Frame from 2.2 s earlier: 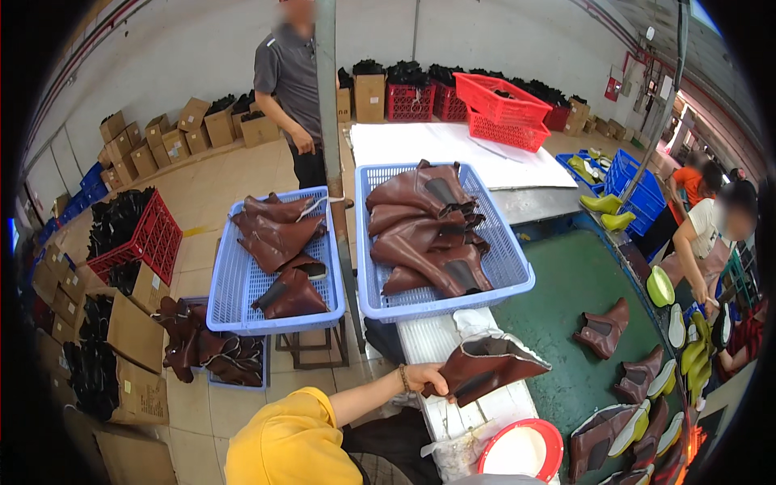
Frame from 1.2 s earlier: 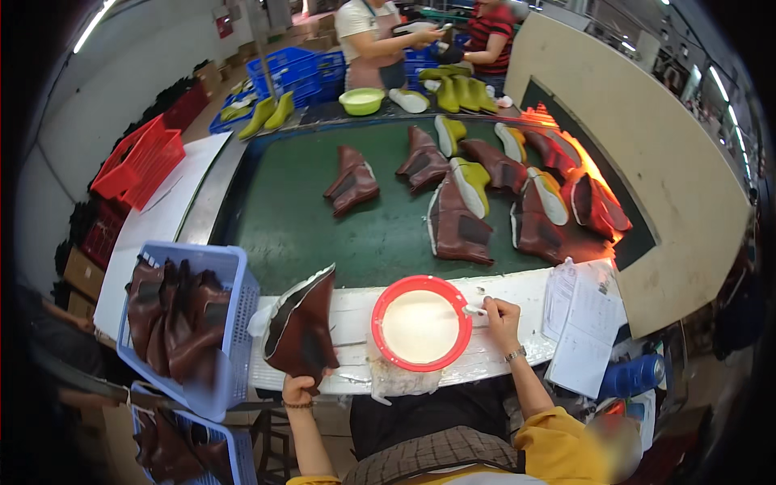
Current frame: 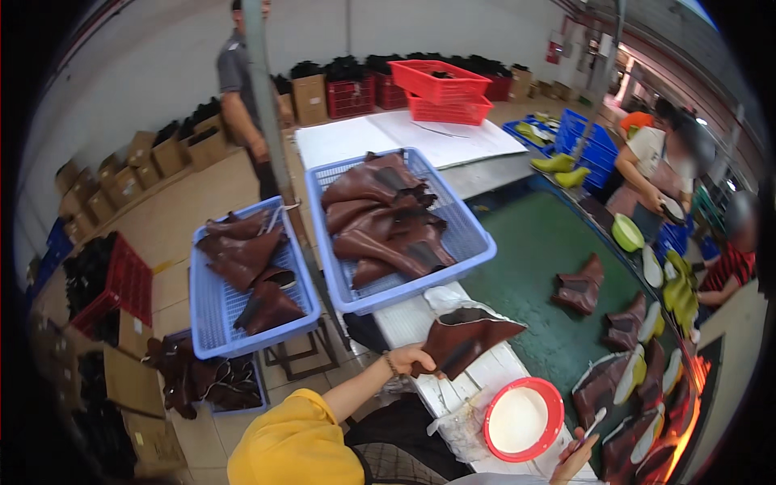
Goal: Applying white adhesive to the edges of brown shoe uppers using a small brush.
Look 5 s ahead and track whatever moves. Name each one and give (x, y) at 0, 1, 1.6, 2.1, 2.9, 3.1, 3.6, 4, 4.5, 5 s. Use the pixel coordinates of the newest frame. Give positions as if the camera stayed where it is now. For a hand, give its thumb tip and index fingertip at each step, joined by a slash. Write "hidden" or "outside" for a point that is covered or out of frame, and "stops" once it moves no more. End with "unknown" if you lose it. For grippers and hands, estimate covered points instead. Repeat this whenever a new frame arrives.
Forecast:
small white glue brush: (590, 428) (542, 426) (554, 421) (551, 409) (584, 436) (584, 430) (590, 431) (583, 429) (587, 425) (582, 430)
brown leather shoe upper: (467, 339) (456, 338) (479, 398) (495, 433) (538, 323) (552, 312) (561, 326) (561, 326) (561, 326) (577, 322)
brown leather shoe upper: (400, 252) (400, 252) (400, 252) (400, 252) (400, 252) (400, 252) (400, 252) (401, 250) (467, 328) (507, 306)
left hand: (430, 367)/(451, 355) (389, 362)/(425, 330) (407, 383)/(455, 379) (420, 402)/(460, 418) (501, 320)/(514, 332) (526, 312)/(528, 328) (487, 284)/(498, 259) (376, 261)/(392, 241) (455, 292)/(473, 301) (560, 348)/(570, 347)
right hand: (597, 435)/(579, 433) (552, 437)/(555, 434) (559, 431)/(568, 424) (561, 418)/(567, 410) (575, 441)/(570, 440) (576, 438)/(571, 437) (578, 440)/(575, 437) (575, 438)/(572, 435) (577, 436)/(572, 433) (569, 440)/(567, 436)

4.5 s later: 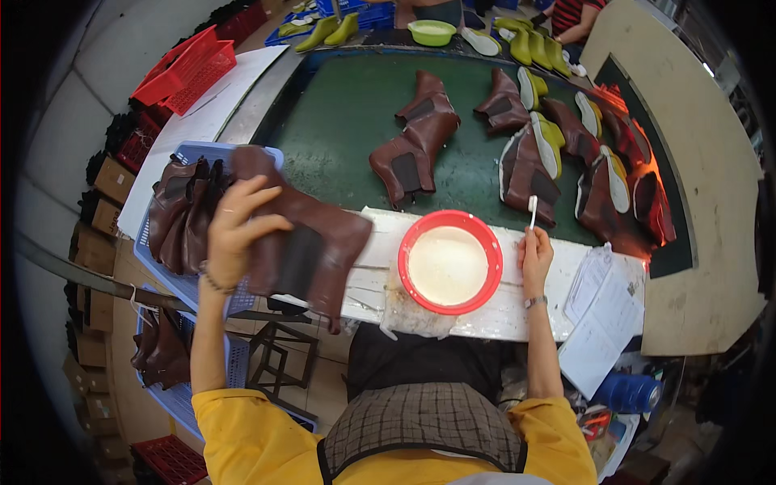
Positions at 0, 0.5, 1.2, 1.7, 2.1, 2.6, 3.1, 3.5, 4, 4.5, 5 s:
small white glue brush: (532, 215) (532, 222) (526, 225) (525, 224) (527, 223) (529, 217) (478, 250) (486, 262) (449, 247) (474, 266) (490, 254)
brown leather shoe upper: (410, 155) (425, 139) (396, 156) (399, 159) (404, 155) (417, 154) stops
brown leather shoe upper: (297, 242) (331, 187) (331, 187) (331, 187) (331, 187) (331, 187) (312, 249) (327, 240) (369, 288) (351, 253) (346, 260)
left hand: (263, 225)/(283, 216) (433, 172)/(443, 163) (433, 146)/(449, 127) (437, 145)/(450, 121) (442, 146)/(445, 142) (377, 182)/(379, 170) (336, 234)/(296, 191) (320, 226)/(305, 195) (371, 259)/(372, 243) (356, 253)/(320, 203) (326, 309)/(334, 257)
right hand: (532, 231)/(526, 231) (527, 239)/(523, 238) (521, 243)/(520, 240) (519, 243)/(518, 240) (521, 241)/(520, 238) (525, 235)/(523, 232) (501, 257)/(500, 251) (504, 266)/(506, 260) (466, 253)/(468, 242) (488, 269)/(490, 265) (504, 269)/(507, 264)

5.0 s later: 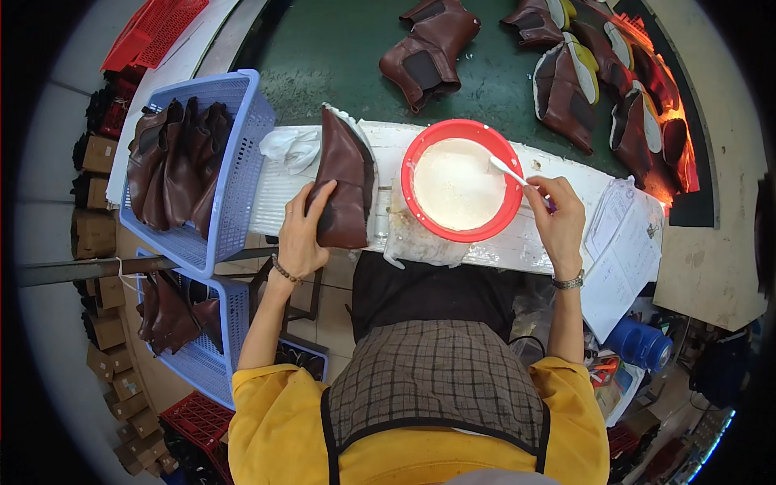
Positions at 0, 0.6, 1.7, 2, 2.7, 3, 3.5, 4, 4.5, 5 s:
small white glue brush: (512, 173) (492, 162) (501, 184) (486, 178) (474, 175) (420, 181) (504, 189) (552, 144) (552, 153) (562, 148)
brown leather shoe upper: (343, 182) (405, 173) (374, 155) (373, 207) (424, 242) (453, 271) (382, 198) (336, 74) (372, 17) (372, 17)
left hand: (325, 239)/(330, 180) (367, 240)/(369, 211) (318, 205)/(308, 159) (308, 233)/(317, 188) (353, 259)/(386, 219) (371, 273)/(406, 250) (322, 238)/(336, 187) (326, 121)/(342, 101) (363, 44)/(354, 9) (366, 103)/(346, 72)
right hand: (527, 192)/(531, 186) (507, 173)/(510, 166) (518, 186)/(523, 185) (515, 180)/(518, 165) (505, 174)/(504, 162) (461, 173)/(458, 154) (519, 192)/(522, 180) (551, 163)/(545, 165) (547, 173)/(544, 172) (557, 162)/(553, 163)

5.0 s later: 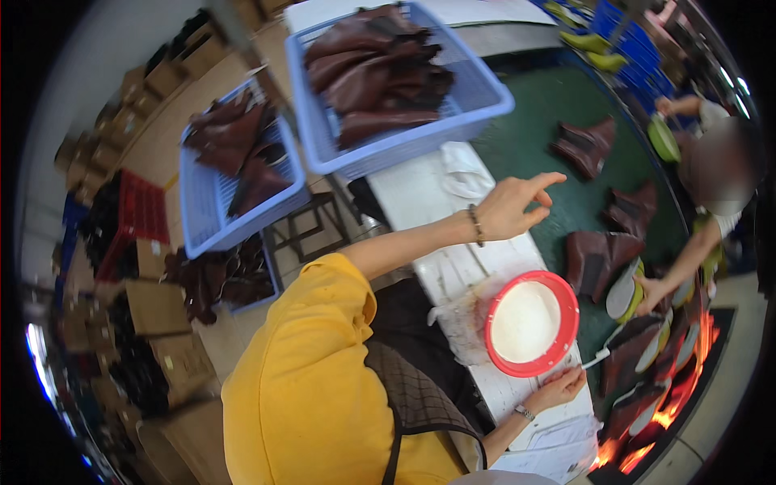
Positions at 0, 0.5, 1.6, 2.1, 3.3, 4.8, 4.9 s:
small white glue brush: (592, 361) (593, 347) (590, 355) (561, 347) (525, 329) (558, 340) (536, 348)
brown leather shoe upper: (257, 186) (246, 204) (202, 150) (452, 228) (495, 272) (533, 262) (546, 249)
left hand: (539, 209)/(552, 177) (269, 169)/(255, 155) (204, 162)/(190, 150) (434, 215)/(463, 187) (512, 247)/(519, 233) (454, 319)/(484, 222) (471, 314)/(495, 216)
right hand: (580, 367)/(576, 364) (585, 362)/(578, 361) (573, 363)/(572, 360) (565, 369)/(568, 363) (533, 349)/(544, 343) (558, 356)/(570, 351) (542, 363)/(553, 359)

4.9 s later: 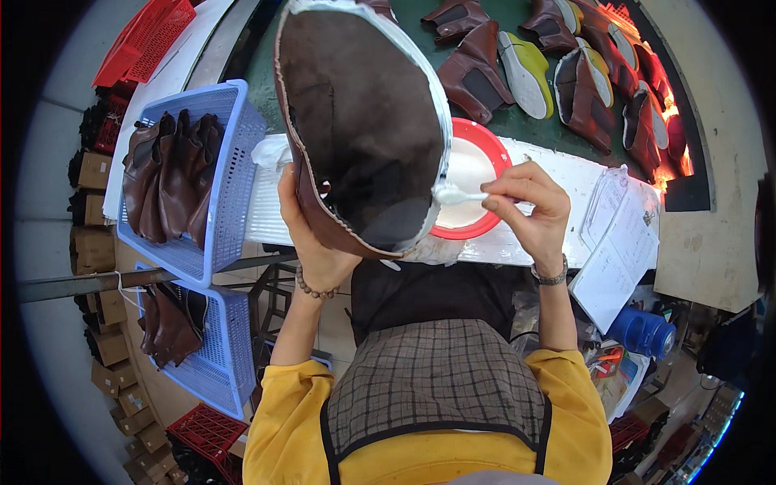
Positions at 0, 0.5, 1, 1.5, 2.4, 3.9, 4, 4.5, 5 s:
small white glue brush: (466, 195) (441, 229) (483, 174) (477, 182) (486, 175) (542, 139) (542, 140) (523, 144) (492, 185)
brown leather shoe upper: (361, 131) (348, 104) (347, 194) (349, 218) (382, 221) (352, 53) stops
brown leather shoe upper: (141, 167) (141, 167) (141, 167) (141, 167) (141, 167) (141, 164) (139, 155) (335, 183) (328, 184)
left hand: (390, 235)/(286, 172) (334, 177)/(293, 171) (287, 258)/(253, 194) (295, 285)/(307, 213) (317, 279)/(335, 189) (146, 152)/(145, 141) (124, 158)/(124, 140) (280, 212)/(298, 203) (349, 156)/(299, 125)
right hand: (488, 198)/(491, 185) (469, 234)/(471, 217) (508, 180)/(509, 177) (502, 187)/(503, 175) (501, 175)/(502, 163) (545, 159)/(542, 157) (543, 159)/(540, 156) (543, 158)/(540, 150) (510, 191)/(514, 184)

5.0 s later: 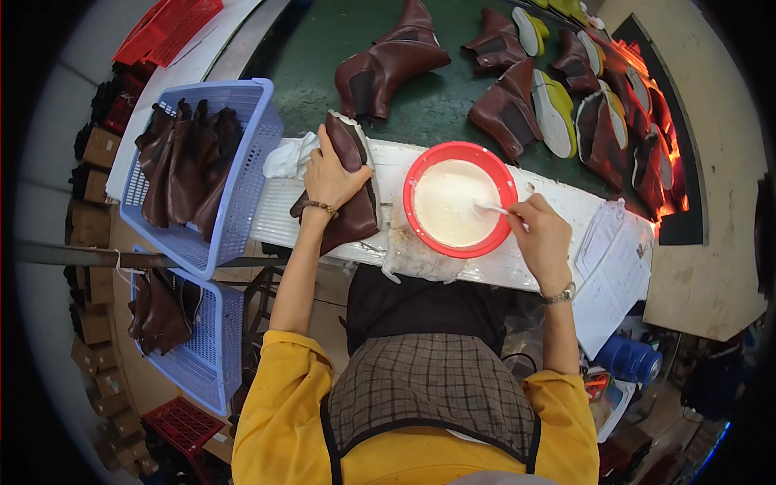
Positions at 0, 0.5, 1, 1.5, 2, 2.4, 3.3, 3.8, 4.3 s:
small white glue brush: (495, 207) (455, 181) (459, 195) (498, 197) (470, 189) (474, 180) (484, 195) (461, 207) (415, 200)
brown leather shoe upper: (343, 188) (380, 240) (357, 181) (340, 176) (389, 188) (393, 161) (350, 221) (367, 233) (428, 280)
left hand: (363, 166)/(318, 129) (374, 225)/(373, 207) (351, 170)/(340, 140) (328, 235)/(320, 178) (356, 246)/(341, 211) (363, 224)/(337, 183) (294, 252)/(307, 238) (315, 242)/(328, 230) (349, 295)/(381, 284)
right hand: (512, 214)/(516, 208) (486, 184)/(485, 170) (485, 206)/(484, 194) (517, 210)/(519, 206) (491, 201)/(490, 191) (494, 192)/(498, 176) (505, 205)/(506, 195) (489, 209)/(487, 195) (451, 196)/(446, 180)

